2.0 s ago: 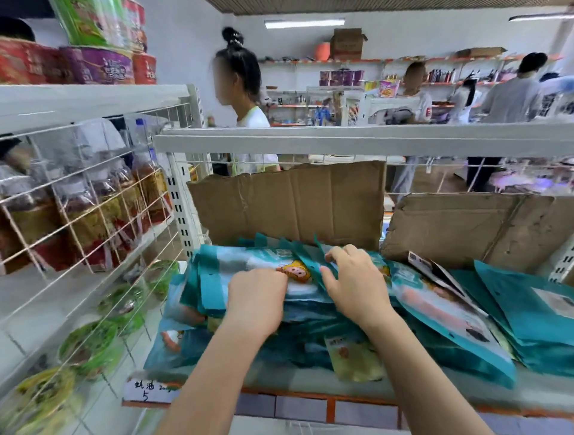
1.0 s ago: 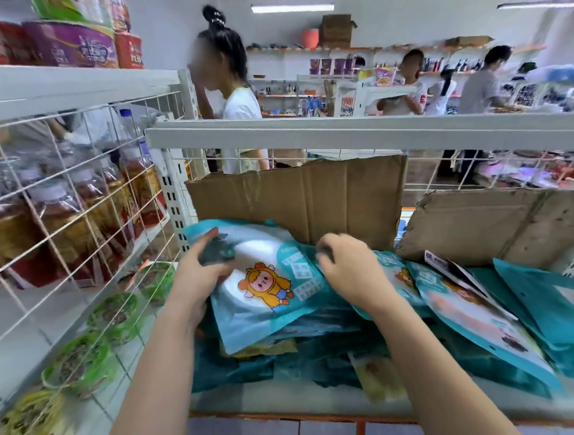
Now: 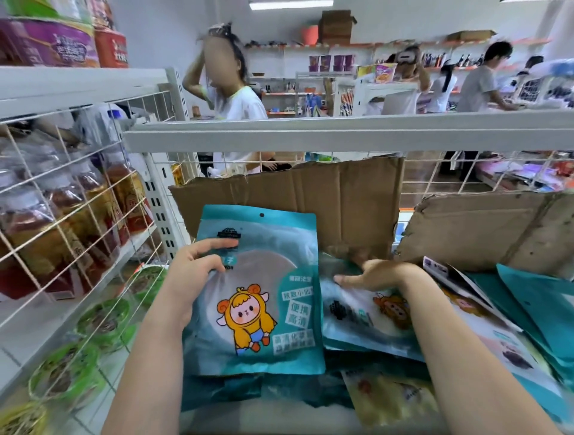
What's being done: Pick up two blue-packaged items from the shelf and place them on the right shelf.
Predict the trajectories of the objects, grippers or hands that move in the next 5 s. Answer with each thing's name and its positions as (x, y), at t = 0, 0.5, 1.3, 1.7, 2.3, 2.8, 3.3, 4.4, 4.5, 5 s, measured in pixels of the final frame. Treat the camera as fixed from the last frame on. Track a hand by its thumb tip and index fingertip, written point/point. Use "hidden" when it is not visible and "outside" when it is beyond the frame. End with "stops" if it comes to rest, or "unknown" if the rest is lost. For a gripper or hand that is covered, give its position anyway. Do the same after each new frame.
teal packet with gray round mirror: (258, 291) (230, 294) (222, 372) (322, 429) outside outside outside outside outside outside
teal packet with gray round mirror: (370, 312) (331, 282) (356, 345) (516, 434) outside outside outside outside outside outside
left hand: (222, 268)/(240, 240) (204, 279)/(183, 219) (199, 363)/(193, 339) (281, 404)/(279, 387) outside outside outside outside outside outside
right hand: (331, 276)/(354, 266) (340, 235)/(356, 244) (404, 342)/(392, 326) outside outside unknown

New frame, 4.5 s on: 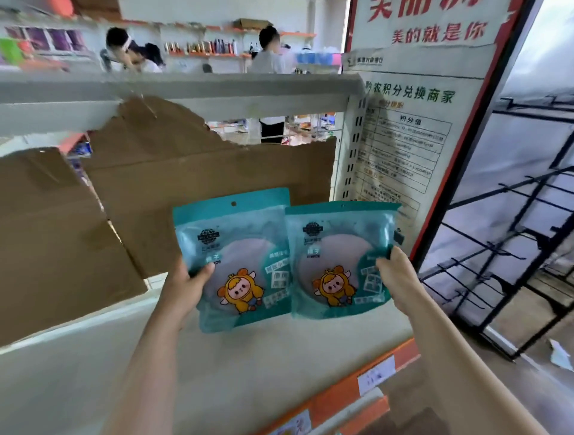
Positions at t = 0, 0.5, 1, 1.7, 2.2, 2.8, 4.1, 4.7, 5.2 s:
teal packet with gray round mirror: (236, 260) (250, 245) (249, 242) (249, 242) (245, 231) stops
teal packet with gray round mirror: (342, 259) (328, 229) (321, 229) (322, 227) (319, 221) stops
left hand: (214, 260)/(206, 249) (230, 249)/(217, 244) (226, 247)/(211, 246) (220, 269)/(192, 261) (172, 374)/(147, 355) outside unknown
right hand: (379, 260)/(372, 252) (352, 221)/(353, 221) (334, 229)/(340, 221) (326, 244)/(351, 225) (227, 326)/(227, 307) outside unknown

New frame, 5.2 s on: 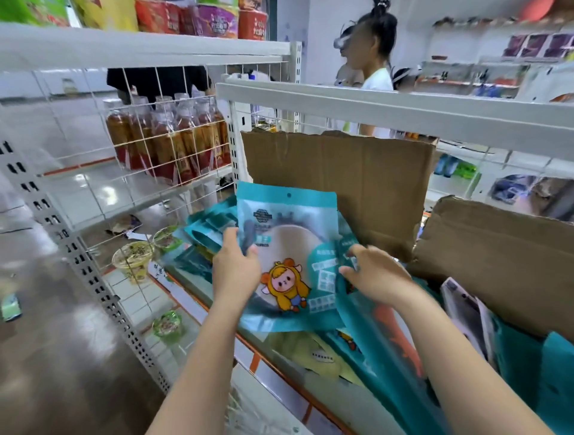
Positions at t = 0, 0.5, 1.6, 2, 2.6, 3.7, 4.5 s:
teal packet with gray cat-ear mirror: (289, 258) (270, 260) (190, 277) (166, 325) outside hidden hidden
teal packet with gray cat-ear mirror: (346, 244) (335, 257) (274, 226) (285, 293) outside hidden hidden
left hand: (249, 242)/(243, 230) (225, 239)/(218, 226) (147, 286)/(141, 275) (116, 325)/(116, 308) outside unknown
right hand: (340, 264)/(349, 256) (319, 270)/(347, 255) (301, 243)/(299, 241) (323, 313)/(319, 313) outside unknown

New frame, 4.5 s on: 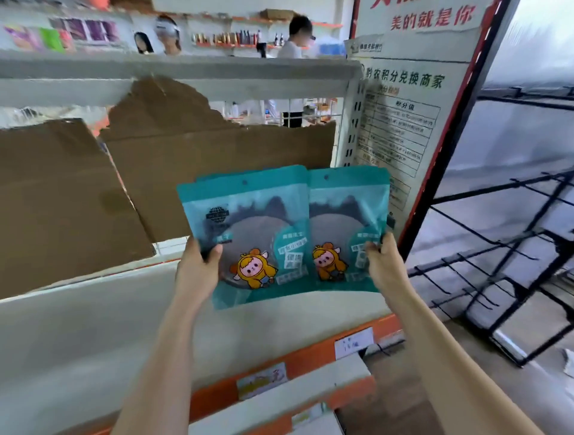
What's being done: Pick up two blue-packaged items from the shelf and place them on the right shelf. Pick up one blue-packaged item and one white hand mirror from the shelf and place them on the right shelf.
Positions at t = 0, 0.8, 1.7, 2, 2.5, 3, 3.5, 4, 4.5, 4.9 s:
teal packet with gray cat-ear mirror: (251, 238) (257, 226) (253, 222) (257, 225) (257, 225) hidden hidden hidden hidden hidden
teal packet with gray cat-ear mirror: (343, 230) (337, 208) (325, 213) (324, 210) (320, 221) hidden hidden hidden hidden hidden
left hand: (218, 243)/(210, 245) (228, 234)/(218, 238) (237, 243)/(207, 230) (225, 260)/(207, 257) (153, 348)/(115, 329) outside unknown
right hand: (368, 241)/(367, 238) (366, 213)/(366, 210) (329, 237)/(354, 222) (325, 237)/(342, 221) (205, 311)/(208, 278) (13, 425)/(24, 379) outside outside outside outside

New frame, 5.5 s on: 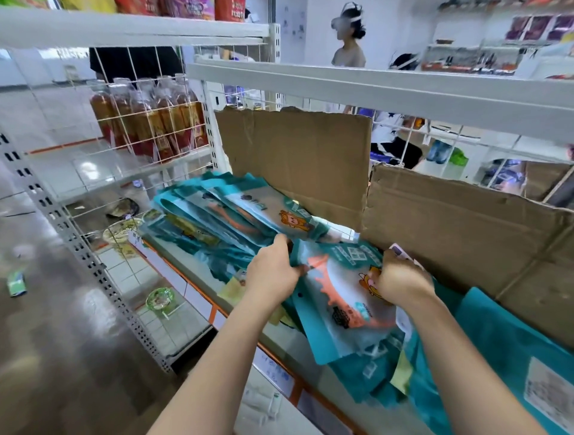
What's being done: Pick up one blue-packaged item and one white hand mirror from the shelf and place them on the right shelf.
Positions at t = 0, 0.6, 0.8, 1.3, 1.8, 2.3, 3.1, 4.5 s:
teal packet with orange mirror: (343, 296) (336, 283) (312, 282) (314, 296) (314, 278) (303, 273) (385, 385) outside
white hand mirror with card label: (404, 257) (370, 235) (354, 222) (334, 256) (351, 253) (370, 275) (534, 387) hidden
left hand: (308, 261)/(290, 247) (298, 264)/(285, 249) (270, 250)/(278, 230) (262, 247)/(279, 221) (283, 255)/(256, 306) (287, 268)/(284, 262) (363, 332)/(360, 329) outside
right hand: (371, 268)/(389, 260) (386, 239)/(382, 238) (376, 213)/(364, 197) (333, 249)/(336, 248) (351, 243)/(353, 246) (371, 268)/(379, 272) (562, 395)/(566, 390) unknown

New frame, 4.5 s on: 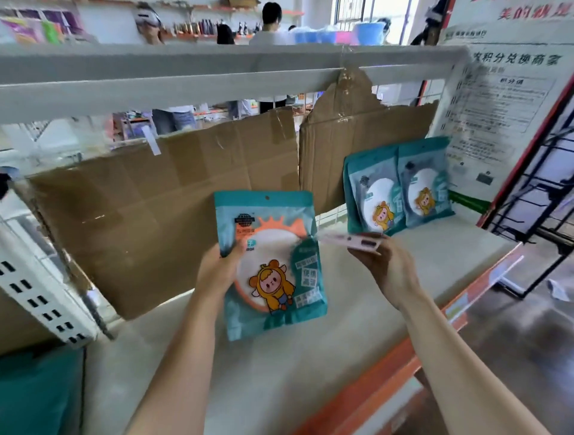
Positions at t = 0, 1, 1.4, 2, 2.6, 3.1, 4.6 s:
teal packet with orange mirror: (271, 264) (284, 253) (271, 253) (274, 252) (354, 225) (430, 188) (441, 182)
white hand mirror with card label: (352, 241) (333, 233) (312, 236) (313, 240) (311, 242) stops
left hand: (247, 236)/(249, 243) (252, 244)/(254, 246) (237, 252)/(242, 246) (241, 252)/(244, 245) (329, 219)/(331, 217) (412, 199)/(399, 187) (409, 220)/(387, 203)
right hand: (370, 242)/(353, 235) (341, 236)/(339, 220) (321, 236)/(316, 226) (317, 236)/(312, 223) (377, 226)/(375, 222) (449, 191)/(446, 186) (423, 215)/(416, 196)

